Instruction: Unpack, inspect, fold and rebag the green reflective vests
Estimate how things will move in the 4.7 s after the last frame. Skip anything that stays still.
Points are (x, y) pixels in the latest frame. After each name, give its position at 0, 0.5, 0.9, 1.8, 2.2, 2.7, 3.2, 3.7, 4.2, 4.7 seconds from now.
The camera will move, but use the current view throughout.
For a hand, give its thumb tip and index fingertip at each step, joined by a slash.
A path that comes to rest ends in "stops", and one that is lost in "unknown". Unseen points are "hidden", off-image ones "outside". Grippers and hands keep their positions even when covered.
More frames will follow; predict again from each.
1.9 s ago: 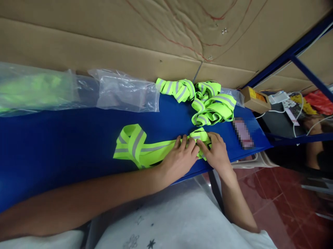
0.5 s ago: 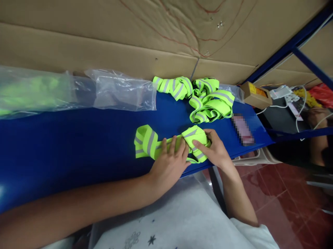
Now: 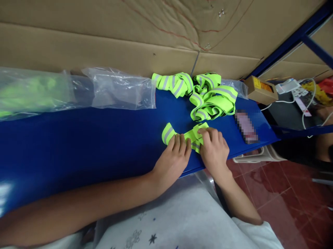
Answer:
green reflective vest: (191, 138) (194, 136) (198, 136) (185, 145) (186, 156) (178, 150) (176, 151) (177, 143) (181, 97) (170, 115)
clear zip bag: (124, 91) (124, 91) (124, 91) (124, 91) (124, 91) (124, 91) (124, 91) (124, 91) (134, 95) (145, 108)
left hand: (184, 152)/(188, 139) (184, 145)/(183, 141) (173, 153)/(176, 150) (180, 165)/(186, 160) (184, 152)/(190, 150) (179, 139)/(174, 127) (177, 139)/(176, 133) (176, 133)/(177, 108) (151, 115)/(146, 78) (160, 126)/(159, 93)
right hand: (204, 139)/(200, 131) (199, 134)/(208, 124) (200, 135)/(210, 127) (193, 145)/(186, 138) (186, 157)/(178, 145) (180, 162)/(183, 131) (167, 163)/(174, 143) (173, 146)/(180, 135) (173, 101)/(187, 91) (167, 121)/(173, 107)

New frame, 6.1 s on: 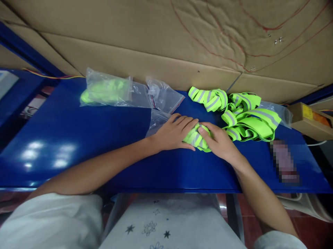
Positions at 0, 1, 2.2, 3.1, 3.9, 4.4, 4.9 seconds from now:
green reflective vest: (198, 138) (195, 132) (170, 158) (162, 158) (159, 156) (160, 155) (161, 159)
clear zip bag: (169, 129) (168, 126) (175, 152) (158, 154) (159, 150) (160, 150) (160, 153)
left hand: (195, 151)/(197, 121) (195, 144)/(195, 116) (190, 143)/(185, 136) (177, 132)/(180, 134) (175, 129)/(175, 132) (175, 129)/(177, 132) (177, 132)/(178, 134)
right hand: (198, 130)/(197, 126) (203, 125)/(202, 120) (192, 149)/(184, 138) (188, 143)/(187, 143) (191, 141)/(193, 143) stops

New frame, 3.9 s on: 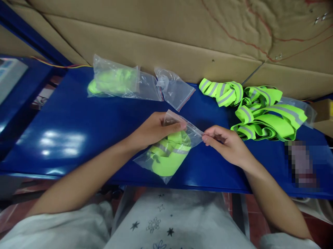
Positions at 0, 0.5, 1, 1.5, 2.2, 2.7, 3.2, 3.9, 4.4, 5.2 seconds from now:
green reflective vest: (169, 151) (170, 151) (171, 154) (176, 158) (178, 161) (178, 152) (178, 153) (179, 158) (179, 162) (180, 172)
clear zip bag: (170, 146) (171, 146) (171, 149) (174, 152) (176, 157) (176, 149) (177, 149) (177, 154) (178, 157) (180, 168)
left hand: (187, 124)/(186, 127) (187, 125)/(188, 127) (190, 127)/(189, 130) (195, 133)/(193, 128) (196, 142)/(196, 129) (190, 132)/(191, 121) (191, 131)/(192, 120) (195, 138)/(196, 126) (195, 143)/(197, 130) (198, 152)/(203, 135)
right hand: (203, 138)/(204, 140) (203, 139)/(205, 142) (202, 140)/(203, 143) (199, 140)/(200, 142) (196, 139)/(200, 143) (203, 139)/(202, 140) (204, 137)/(206, 140) (198, 140)/(200, 139) (196, 140)/(197, 140) (193, 141)/(195, 143)

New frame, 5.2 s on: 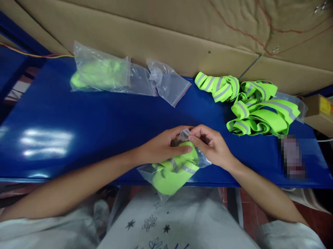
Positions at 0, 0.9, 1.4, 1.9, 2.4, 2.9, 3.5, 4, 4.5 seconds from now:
green reflective vest: (175, 170) (182, 166) (186, 149) (161, 130) (97, 120) (94, 101) (102, 99) stops
clear zip bag: (175, 166) (185, 162) (191, 145) (166, 128) (107, 118) (105, 101) stops
clear zip bag: (134, 79) (134, 79) (134, 79) (134, 79) (112, 58) (177, 41) (173, 132) (174, 135) (176, 131)
left hand: (194, 149)/(198, 131) (192, 172)/(196, 151) (181, 165)/(191, 133) (150, 135)/(162, 115) (79, 141)/(90, 119) (87, 118)/(91, 104) (197, 151)/(200, 112) (194, 154)/(202, 123) (192, 144)/(194, 121)
right hand: (188, 138)/(190, 139) (196, 135)/(196, 134) (207, 123)/(206, 127) (196, 121)/(194, 116) (139, 81)/(137, 79) (208, 91)/(202, 76) (211, 136)/(198, 127) (204, 140)/(192, 137) (201, 142)/(188, 140)

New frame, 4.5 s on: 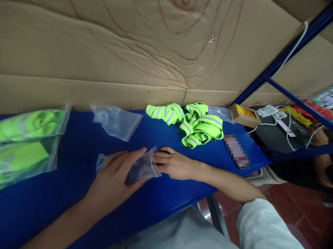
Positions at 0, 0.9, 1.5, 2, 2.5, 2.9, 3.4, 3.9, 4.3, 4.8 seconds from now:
clear zip bag: (130, 167) (110, 163) (116, 163) (111, 164) stops
green reflective vest: (203, 131) (200, 131) (182, 140) (183, 141) (183, 141) (181, 143) (181, 146) (182, 146) (181, 146) (180, 155)
left hand: (148, 174)/(145, 151) (143, 175)/(153, 161) (147, 175)/(159, 170) (146, 176)/(158, 170) (148, 175)/(158, 169) (147, 176)/(156, 170) (145, 176)/(155, 170) (146, 175)/(156, 171) (144, 174)/(141, 178) (157, 187)/(152, 152)
right hand: (161, 168)/(149, 169) (206, 126)/(206, 115) (183, 137)/(177, 125) (237, 130)/(243, 120) (240, 129)/(247, 121) (176, 129)/(177, 118) (167, 146)/(166, 129) (168, 146)/(166, 129) (182, 144)/(180, 128) unknown

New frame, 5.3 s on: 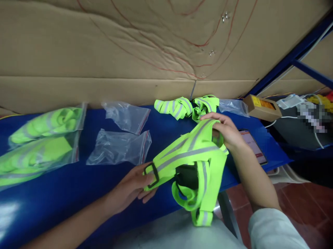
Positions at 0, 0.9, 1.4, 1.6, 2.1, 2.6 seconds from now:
green reflective vest: (195, 166) (195, 139) (188, 143) (187, 143) (190, 146) (190, 144)
left hand: (155, 176)/(159, 180) (153, 166)/(161, 154) (159, 167)/(159, 157) (161, 172)/(162, 151) (163, 176)/(167, 162) (162, 176)/(165, 163)

